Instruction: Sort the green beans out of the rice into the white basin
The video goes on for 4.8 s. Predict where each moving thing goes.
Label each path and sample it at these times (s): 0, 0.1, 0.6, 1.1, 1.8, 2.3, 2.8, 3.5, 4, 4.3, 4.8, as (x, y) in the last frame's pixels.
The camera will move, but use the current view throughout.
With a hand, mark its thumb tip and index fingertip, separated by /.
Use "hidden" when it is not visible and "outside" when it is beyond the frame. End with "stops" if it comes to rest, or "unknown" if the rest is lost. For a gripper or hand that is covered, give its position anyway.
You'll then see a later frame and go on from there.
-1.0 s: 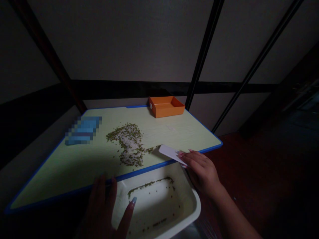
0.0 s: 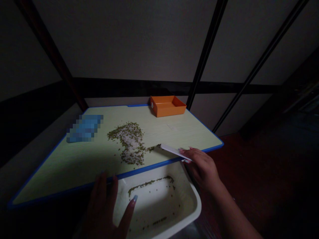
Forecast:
white plastic scraper: (175, 152) (174, 152) (175, 160) (178, 162) (175, 162) (171, 158) (168, 156) (168, 148) (172, 134) (174, 134) (168, 145)
right hand: (187, 160)/(181, 156) (185, 160)/(179, 156) (190, 170)/(183, 166) (194, 174)/(185, 167) (190, 175)/(181, 167) (184, 171)/(176, 164) (182, 167)/(174, 162) (180, 157)/(172, 153) (180, 142)/(174, 137) (183, 142)/(176, 135) (178, 145)/(171, 145)

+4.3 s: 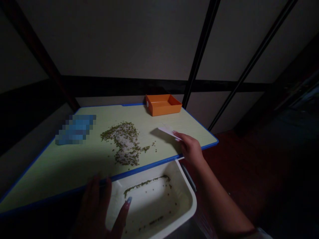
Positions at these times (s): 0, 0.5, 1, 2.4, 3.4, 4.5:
white plastic scraper: (169, 133) (163, 144) (166, 153) (173, 140) (172, 140) (170, 140)
right hand: (179, 141)/(171, 134) (173, 144)/(166, 144) (178, 150)/(171, 152) (178, 129)/(175, 129) (178, 129)/(174, 128) (175, 130)/(171, 129)

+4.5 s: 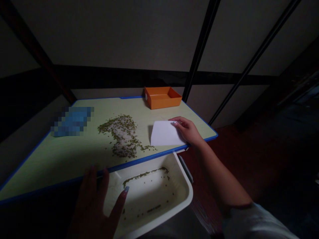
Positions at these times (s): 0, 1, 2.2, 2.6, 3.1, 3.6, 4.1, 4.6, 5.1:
white plastic scraper: (167, 133) (169, 137) (168, 135) (167, 137) (167, 140) (167, 139) (163, 140) (169, 131) (164, 164)
right hand: (173, 123)/(169, 122) (174, 124)/(171, 125) (174, 124)/(172, 123) (173, 125)/(170, 125) (172, 127)/(169, 126) (173, 127)/(169, 126) (169, 127)/(166, 126) (180, 121)/(178, 120) (182, 169)/(173, 167)

